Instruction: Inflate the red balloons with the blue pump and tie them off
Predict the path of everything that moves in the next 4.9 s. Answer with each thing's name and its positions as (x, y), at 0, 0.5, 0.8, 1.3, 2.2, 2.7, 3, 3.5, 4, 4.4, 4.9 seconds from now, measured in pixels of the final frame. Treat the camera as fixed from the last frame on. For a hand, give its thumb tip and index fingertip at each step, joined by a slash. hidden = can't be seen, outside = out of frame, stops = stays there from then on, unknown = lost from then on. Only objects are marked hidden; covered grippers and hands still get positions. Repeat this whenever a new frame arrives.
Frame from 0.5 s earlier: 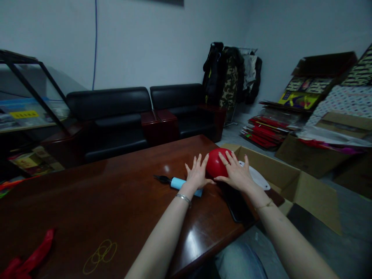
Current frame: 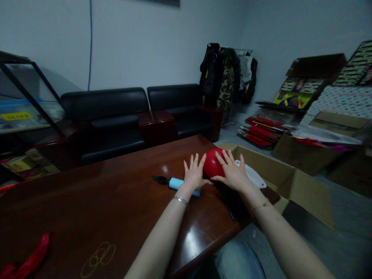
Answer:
blue hand pump: (176, 184) (176, 184) (176, 184) (171, 190) (121, 234) (117, 241) (121, 242) stops
left hand: (212, 183)/(205, 155) (195, 190)/(190, 163) (171, 206)/(163, 180) unknown
right hand: (212, 174)/(217, 153) (194, 189)/(197, 165) (179, 199)/(182, 177) (175, 195)/(177, 188) (122, 240)/(130, 219) (111, 249)/(118, 224) (89, 273)/(96, 244) outside/(80, 259) outside/(76, 263) outside/(79, 265) outside/(79, 269)

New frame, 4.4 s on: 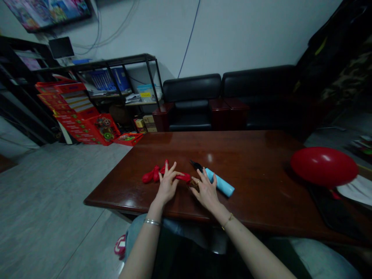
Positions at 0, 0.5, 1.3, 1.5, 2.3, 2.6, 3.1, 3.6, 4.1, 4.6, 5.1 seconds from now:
blue hand pump: (215, 179) (215, 179) (215, 179) (215, 179) (215, 179) (215, 179) (215, 179) (214, 177) (215, 182) (220, 193) (219, 193)
small red balloon: (184, 177) (185, 178) (190, 181) (190, 180) (189, 178) (180, 169) (182, 174) (183, 173) (183, 174) (184, 174) (187, 176)
left hand: (177, 178)/(183, 176) (179, 178)/(185, 177) (188, 189)/(189, 187) (188, 187)/(189, 187) (186, 180)/(186, 180) (181, 168)/(181, 168) (181, 174)/(182, 175) (182, 174)/(183, 175) (181, 174)/(182, 174) (184, 174)/(184, 175) (188, 177)/(189, 176)
right hand: (192, 186)/(192, 178) (193, 187)/(192, 180) (194, 182)/(191, 185) (194, 182)/(191, 185) (192, 179)/(189, 179) (186, 165)/(182, 167) (201, 175)/(204, 165) (207, 177)/(209, 170) (209, 183)/(210, 178) (214, 194)/(215, 188) (212, 194)/(214, 188)

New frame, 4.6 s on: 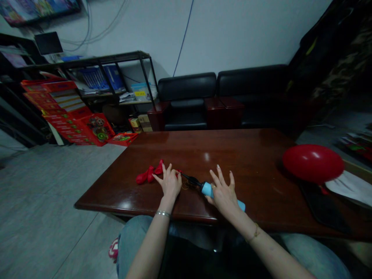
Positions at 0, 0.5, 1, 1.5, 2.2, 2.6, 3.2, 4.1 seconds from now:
small red balloon: (178, 174) (181, 176) (180, 177) (179, 180) (180, 183) (181, 183) hidden hidden
left hand: (178, 174)/(178, 175) (182, 177)/(183, 176) (179, 179)/(180, 177) (181, 181)/(183, 178) (183, 184)/(188, 182) (180, 184)/(184, 179) (184, 185)/(189, 181) (185, 183)/(186, 183)

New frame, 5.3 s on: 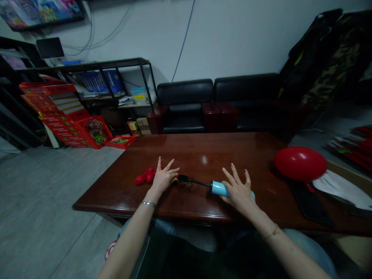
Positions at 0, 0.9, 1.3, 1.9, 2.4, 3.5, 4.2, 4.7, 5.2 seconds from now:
blue hand pump: (217, 188) (219, 189) (222, 189) (218, 189) (223, 189) (221, 189) (225, 192) (218, 189) (227, 193)
left hand: (178, 177)/(179, 176) (185, 173)/(186, 174) (188, 173)/(189, 175) (187, 174)/(189, 175) (191, 176)/(192, 178) (194, 178)/(196, 179) (185, 176)/(185, 178) (192, 178)/(193, 179) (185, 175)/(185, 176)
right hand: (222, 192)/(223, 184) (219, 193)/(223, 186) (222, 191)/(225, 186) (217, 193)/(221, 186) (223, 192)/(225, 187) (219, 191)/(222, 187) (228, 197)/(231, 189) (215, 192)/(218, 186) (230, 197)/(233, 190)

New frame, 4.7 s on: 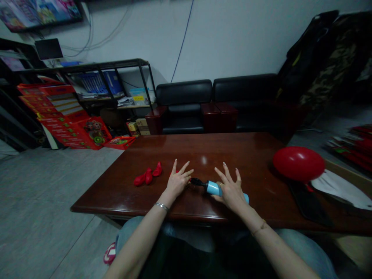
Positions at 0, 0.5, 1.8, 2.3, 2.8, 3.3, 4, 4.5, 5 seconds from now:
blue hand pump: (217, 190) (226, 193) (220, 192) (223, 192) (219, 191) (225, 194) (218, 190) (227, 195) (217, 191)
left hand: (191, 178)/(192, 180) (184, 176)/(184, 177) (193, 181)/(193, 183) (182, 177)/(182, 178) (192, 177)/(194, 178) (184, 177)/(184, 177) (191, 180)/(193, 181) (187, 176)/(188, 177) (189, 177)/(191, 178)
right hand: (214, 192)/(217, 186) (229, 198)/(232, 190) (218, 195)/(221, 190) (227, 198)/(228, 189) (216, 193)/(220, 188) (230, 200)/(232, 192) (215, 192)/(218, 187) (230, 200)/(232, 194) (214, 194)/(217, 188)

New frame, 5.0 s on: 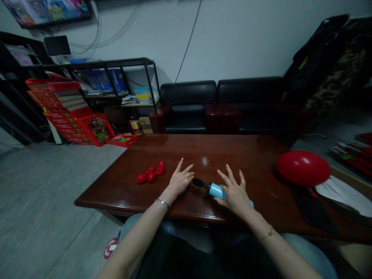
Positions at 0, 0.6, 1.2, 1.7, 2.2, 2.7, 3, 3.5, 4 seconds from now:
blue hand pump: (220, 192) (226, 196) (227, 196) (222, 194) (225, 196) (224, 197) (219, 194) (234, 201) (218, 192)
small red balloon: (174, 174) (175, 176) (170, 173) (178, 175) (180, 169) (182, 171) (181, 171) (179, 170) (176, 171)
right hand: (217, 195)/(220, 189) (224, 199)/(227, 193) (229, 202)/(231, 194) (219, 196)/(222, 192) (225, 200)/(229, 193) (222, 199)/(226, 195) (216, 198)/(220, 192) (237, 205)/(239, 198) (214, 194)/(218, 189)

